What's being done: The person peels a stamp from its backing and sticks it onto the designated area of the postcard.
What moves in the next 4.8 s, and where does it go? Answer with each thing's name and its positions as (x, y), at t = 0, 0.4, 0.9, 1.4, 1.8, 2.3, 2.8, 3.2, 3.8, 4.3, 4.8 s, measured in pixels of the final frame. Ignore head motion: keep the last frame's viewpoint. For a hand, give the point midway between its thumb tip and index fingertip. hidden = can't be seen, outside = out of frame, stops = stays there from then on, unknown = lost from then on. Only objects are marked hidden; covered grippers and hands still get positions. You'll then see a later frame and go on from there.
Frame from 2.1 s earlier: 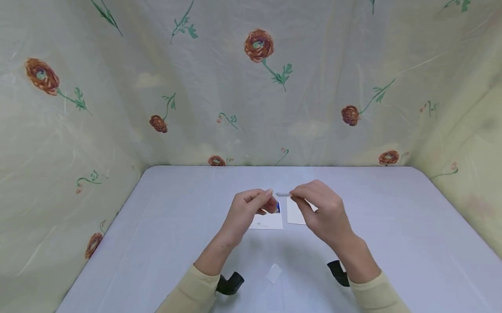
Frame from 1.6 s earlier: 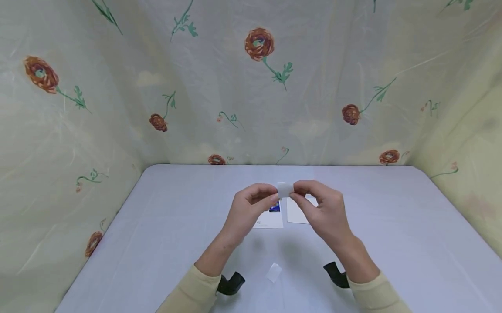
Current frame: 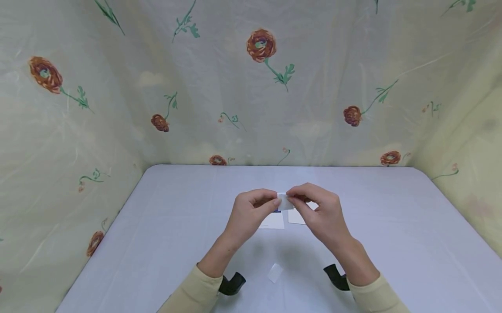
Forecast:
translucent white stamp backing: (285, 202) (285, 202) (286, 203) (284, 201) (284, 201) (282, 204) (282, 209) (283, 213) (287, 240) (291, 257) (300, 266)
left hand: (288, 197) (289, 196) (287, 196) (287, 195) (285, 194) (283, 192) stops
right hand: (295, 196) (297, 197) (297, 196) (296, 197) (297, 198) (297, 200) (296, 204) (295, 209) (295, 228) (299, 241) (307, 249)

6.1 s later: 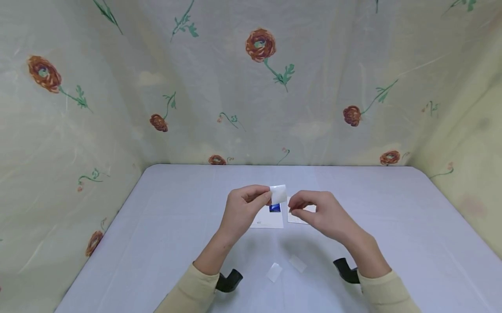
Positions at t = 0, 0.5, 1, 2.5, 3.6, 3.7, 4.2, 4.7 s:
purple and orange stamp: (278, 194) (279, 193) (281, 197) (281, 200) (287, 200) (288, 201) (292, 201) (297, 197)
left hand: (281, 190) (280, 190) (283, 193) (284, 196) (289, 200) (290, 202) (292, 205) (293, 207)
right hand: (297, 207) (298, 199) (298, 201) (296, 203) (301, 199) (302, 198) (303, 196) (310, 192)

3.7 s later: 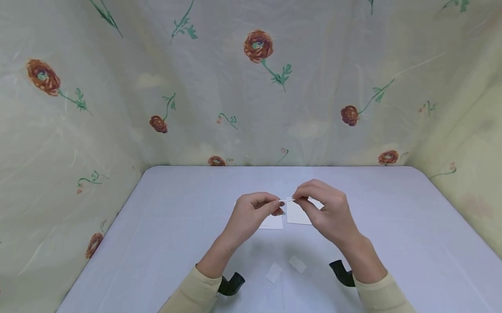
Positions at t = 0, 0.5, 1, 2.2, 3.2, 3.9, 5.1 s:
purple and orange stamp: (287, 200) (291, 201) (296, 197) (312, 194) (316, 196) (322, 199) (330, 208)
left hand: (289, 201) (291, 204) (292, 207) (300, 219) (306, 213) (312, 213) (309, 219)
right hand: (301, 197) (302, 195) (308, 191) (322, 188) (327, 190) (331, 193) (339, 202)

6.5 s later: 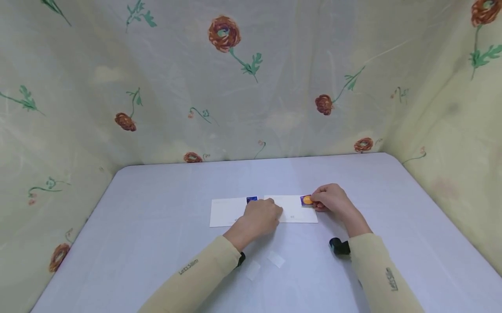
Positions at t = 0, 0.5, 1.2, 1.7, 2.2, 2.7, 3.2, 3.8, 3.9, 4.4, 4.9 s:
right hand: (316, 195) (316, 196) (316, 196) (316, 196) (316, 196) (316, 198) (317, 196) (314, 202) (315, 203) (316, 204) (316, 208)

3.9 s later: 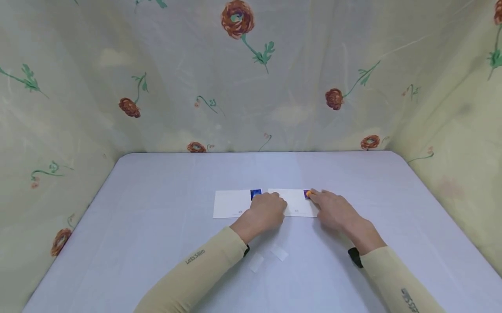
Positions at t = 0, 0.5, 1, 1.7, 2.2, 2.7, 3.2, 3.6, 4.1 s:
right hand: (320, 199) (321, 201) (322, 204) (319, 208) (318, 205) (317, 206) (310, 199) stops

